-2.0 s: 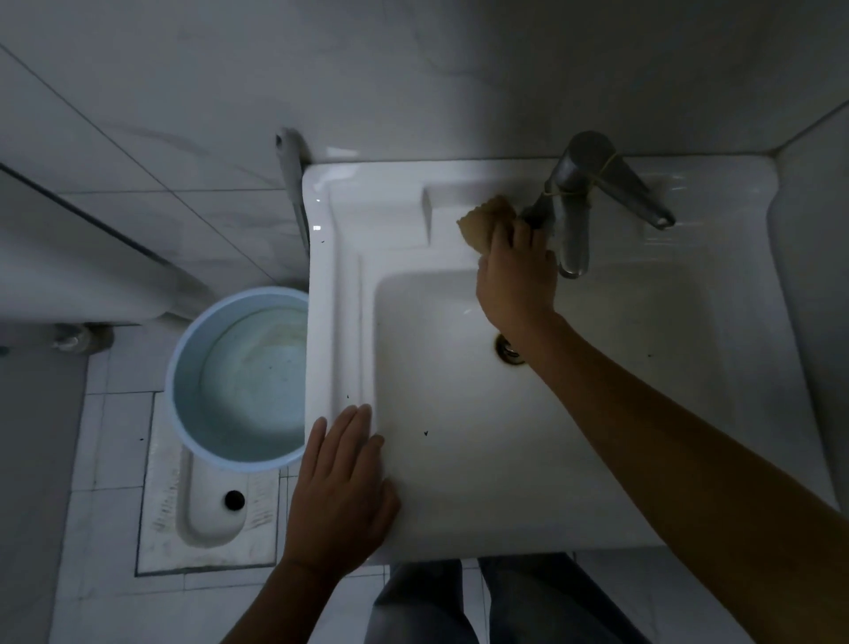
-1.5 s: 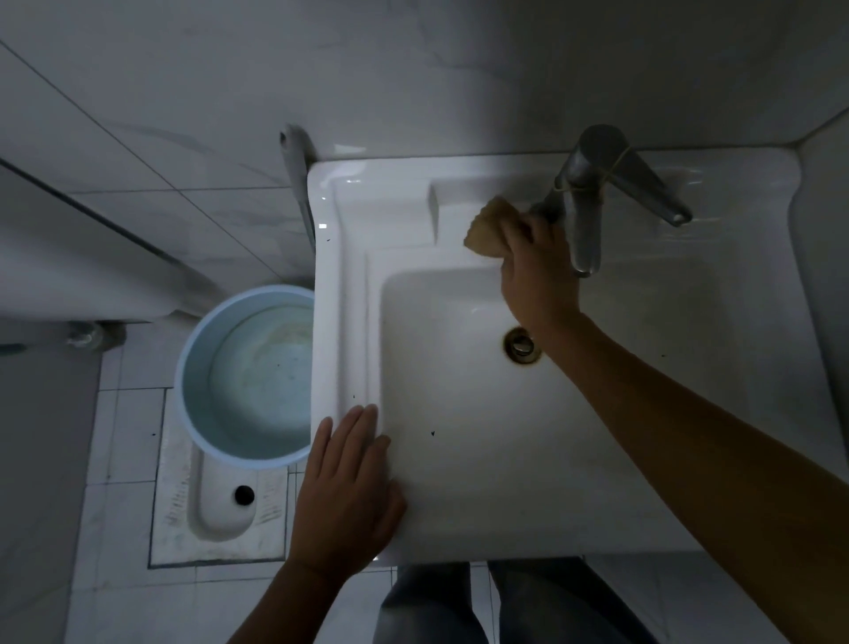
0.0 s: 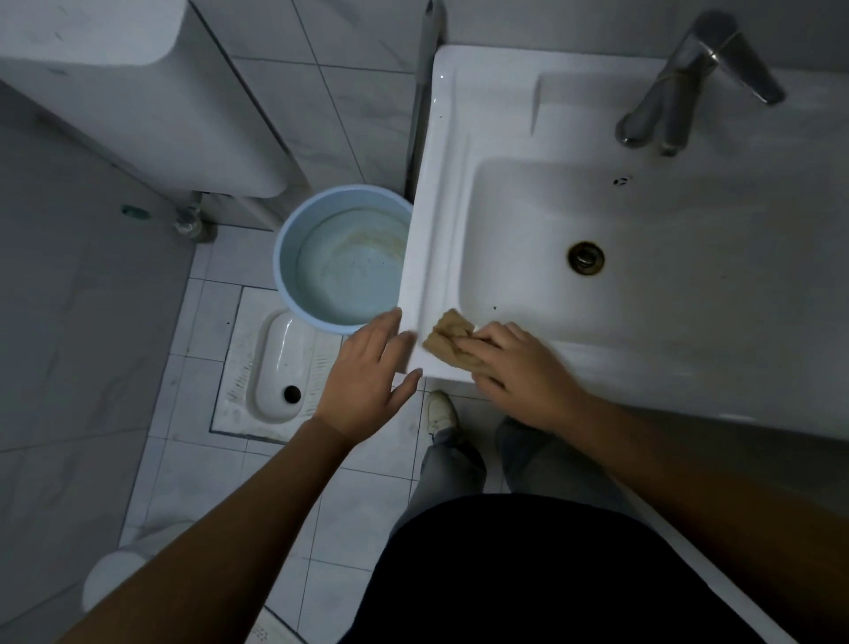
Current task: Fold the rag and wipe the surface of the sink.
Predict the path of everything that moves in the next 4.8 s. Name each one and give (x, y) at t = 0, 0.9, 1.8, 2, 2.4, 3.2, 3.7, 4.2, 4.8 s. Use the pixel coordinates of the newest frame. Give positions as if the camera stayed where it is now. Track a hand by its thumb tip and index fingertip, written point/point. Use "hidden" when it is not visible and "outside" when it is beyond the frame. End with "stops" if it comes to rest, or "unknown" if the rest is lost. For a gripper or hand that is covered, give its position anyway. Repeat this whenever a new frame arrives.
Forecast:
brown rag: (454, 341) (499, 346) (807, 320) (809, 272) (789, 153) (702, 145) (651, 174) (669, 143) (640, 319)
left hand: (418, 369)/(407, 335) (456, 373)/(446, 329) (562, 380)/(535, 351) (561, 364)/(534, 342) (559, 355)/(530, 340) (565, 353)/(530, 341) (558, 358)/(530, 342) stops
right hand: (478, 372)/(460, 338) (506, 370)/(505, 338) (804, 343)/(820, 313) (806, 292)/(827, 258) (776, 188)/(803, 145) (692, 175)/(716, 128) (662, 204)/(670, 163) (648, 181)/(662, 151) (657, 327)/(646, 306)

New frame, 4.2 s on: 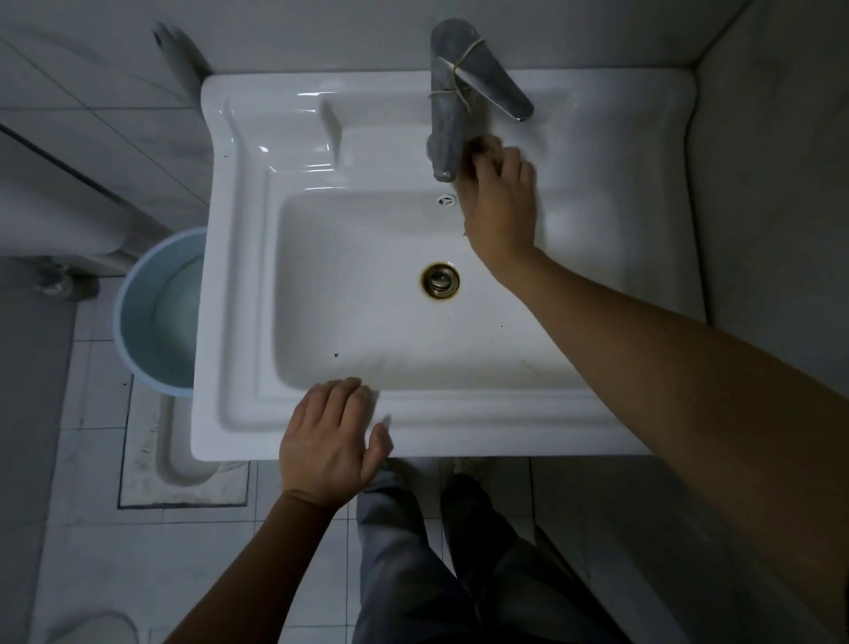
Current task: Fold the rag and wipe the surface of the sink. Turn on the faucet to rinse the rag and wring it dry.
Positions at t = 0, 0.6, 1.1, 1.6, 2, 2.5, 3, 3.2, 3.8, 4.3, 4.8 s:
brown rag: (480, 157) (477, 350) (489, 374) (492, 372) (481, 371) (477, 331) (503, 241) (503, 259) (511, 261) (461, 262) (446, 243)
left hand: (377, 414)/(360, 394) (377, 419)/(360, 400) (362, 455)/(350, 417) (357, 428)/(340, 409) (376, 389)/(361, 385) (393, 318)/(383, 311) (502, 136)/(469, 57) (517, 109)/(464, 61) (510, 90)/(459, 51) (417, 259)/(413, 273) (412, 213)/(417, 233)
right hand: (471, 198)/(477, 165) (493, 358)/(483, 334) (506, 390)/(501, 361) (493, 389)/(509, 358) (482, 383)/(501, 366) (474, 329)/(492, 336) (505, 244)/(508, 247) (505, 263)/(509, 267) (515, 261)/(516, 266) (471, 259)/(485, 261) (463, 239)/(474, 242)

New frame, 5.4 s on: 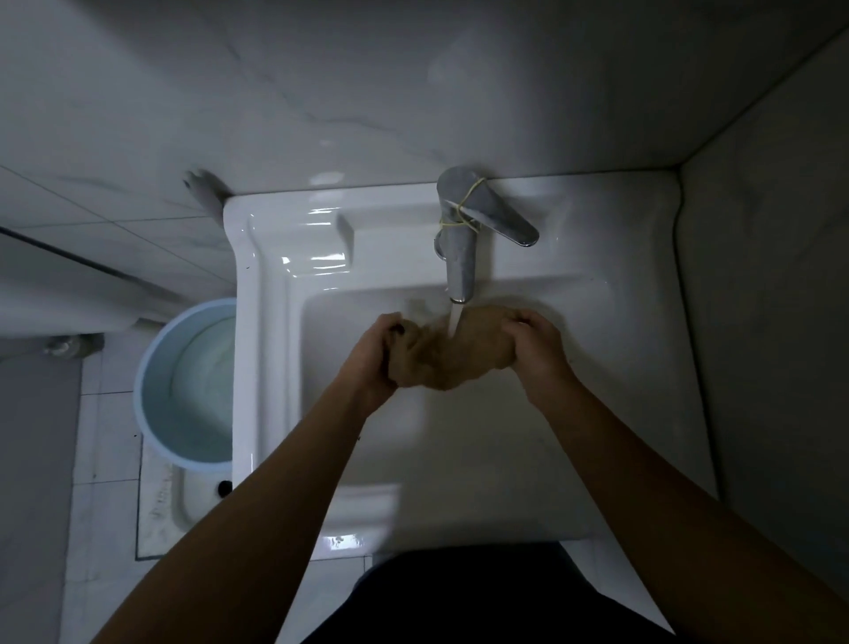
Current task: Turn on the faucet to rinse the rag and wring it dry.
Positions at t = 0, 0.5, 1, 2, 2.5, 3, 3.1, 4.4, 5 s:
brown rag: (451, 349) (445, 352) (445, 358) (463, 366) (449, 361) (446, 355) (445, 356) (447, 329) (443, 332)
left hand: (403, 324)/(419, 333) (383, 332)/(382, 339) (439, 326)/(446, 332) (446, 333)/(461, 349) (436, 314)/(458, 328) (420, 316)/(432, 327) (409, 320)/(420, 329) (413, 300)/(435, 316) (410, 287)/(431, 302)
right hand: (503, 325)/(498, 315) (487, 322)/(464, 310) (451, 333)/(447, 328) (455, 318)/(452, 328) (455, 326)/(455, 326) (485, 307)/(481, 314) (489, 312)/(482, 316) (476, 298)/(448, 301) (454, 330)/(455, 324)

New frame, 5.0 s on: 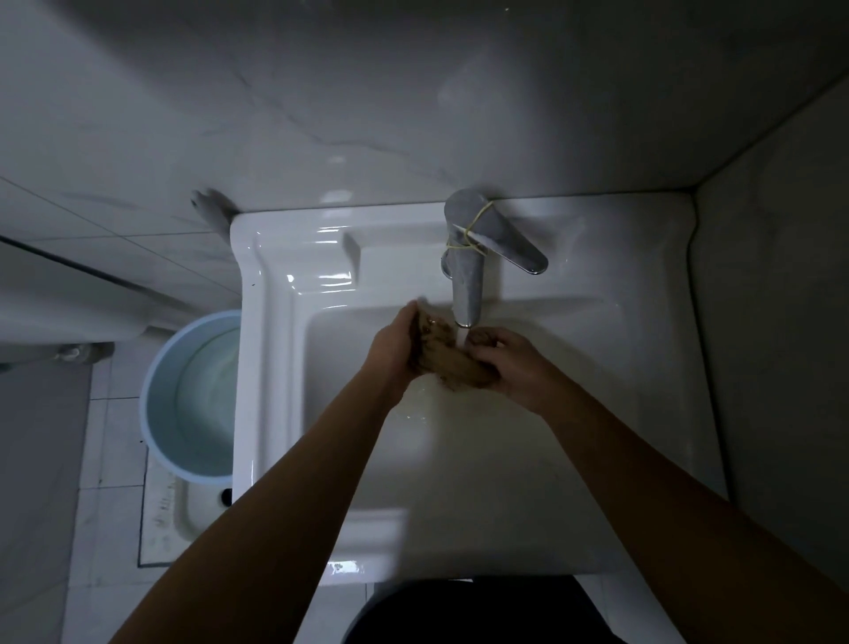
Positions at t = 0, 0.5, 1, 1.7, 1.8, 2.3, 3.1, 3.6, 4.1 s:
left hand: (415, 306)/(437, 322) (453, 334)/(456, 335) (441, 327)/(446, 333) (444, 318)/(448, 347) (451, 321)/(453, 343) (452, 337)/(453, 324) (438, 323)/(451, 347) (432, 334)/(440, 339) (441, 325)/(446, 344)
right hand: (460, 351)/(461, 344) (477, 334)/(467, 336) (469, 333)/(460, 348) (469, 324)/(467, 346) (457, 334)/(463, 350) (471, 333)/(461, 334) (463, 324)/(457, 347) (466, 327)/(464, 344) (459, 327)/(458, 352)

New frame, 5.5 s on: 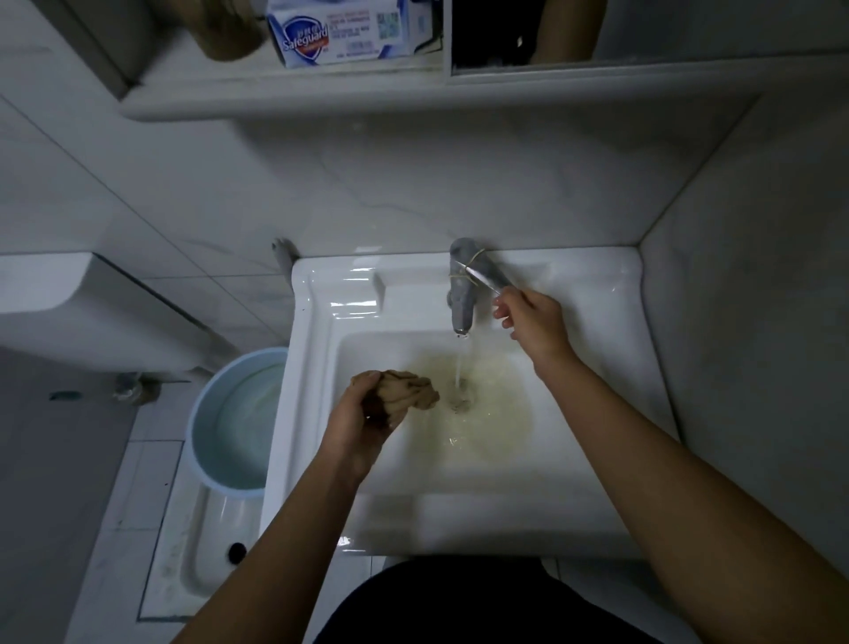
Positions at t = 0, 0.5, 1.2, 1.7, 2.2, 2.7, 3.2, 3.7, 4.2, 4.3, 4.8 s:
brown rag: (401, 394) (414, 381) (423, 372) (429, 369) (426, 363) (425, 362) (430, 386) (445, 377) (437, 395) (435, 401) (436, 402)
left hand: (380, 381)/(404, 388) (398, 375)/(416, 373) (414, 372)/(410, 350) (418, 383)/(424, 333) (409, 370)/(414, 369) (431, 338)/(420, 354) (415, 360)/(421, 387) (434, 373)/(439, 348) (430, 348)/(414, 389) (427, 352)/(419, 396) (411, 391)/(412, 393)
right hand: (506, 295)/(495, 310) (492, 334)/(484, 355) (422, 402)/(420, 365) (429, 395)/(424, 389) (416, 385)/(420, 380) (408, 403)/(411, 396) (432, 386)/(438, 393) (431, 414)/(452, 408) (425, 400)/(445, 414) (430, 400)/(446, 417) (434, 423)/(442, 402)

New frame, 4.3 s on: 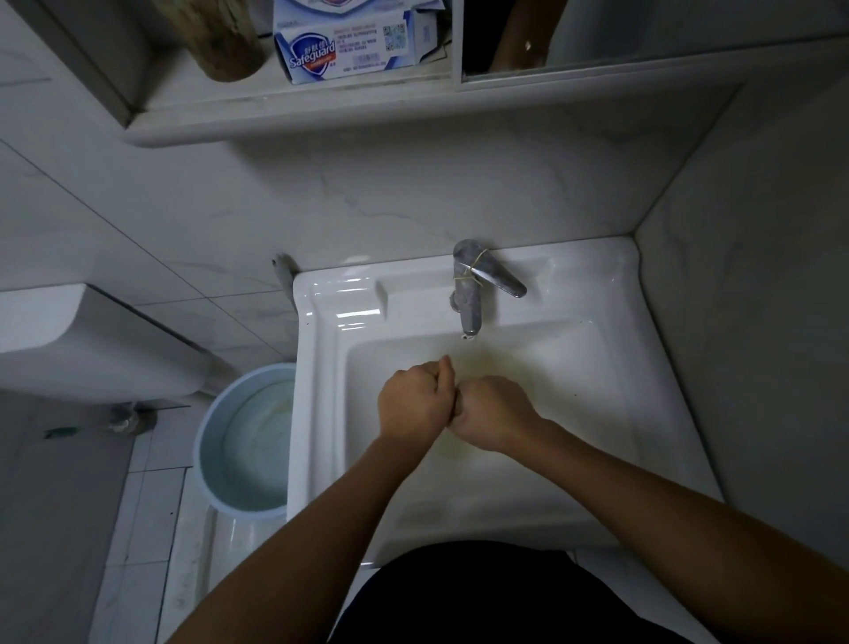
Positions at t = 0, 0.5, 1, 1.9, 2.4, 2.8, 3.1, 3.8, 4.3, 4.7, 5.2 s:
brown rag: (454, 404) (455, 405) (449, 419) (427, 384) (449, 400) (467, 358) (476, 368) (454, 379) (443, 363) (426, 389) (424, 440)
left hand: (443, 356)/(438, 401) (430, 396)/(429, 398) (432, 408)/(436, 424) (416, 355)/(415, 358) (433, 353)/(402, 360) (419, 335)/(416, 327) (392, 343)/(383, 364) (351, 324)/(365, 344) (345, 338)/(346, 369) (331, 364)/(349, 378) (355, 390)/(382, 400)
right hand: (448, 404)/(465, 419) (456, 426)/(461, 405) (468, 410)/(462, 404) (444, 380)/(447, 345) (476, 362)/(489, 368) (515, 326)/(500, 323) (534, 318)/(534, 326) (553, 349)/(539, 350) (544, 315)/(531, 318) (526, 345)/(513, 354) (473, 388)/(465, 396)

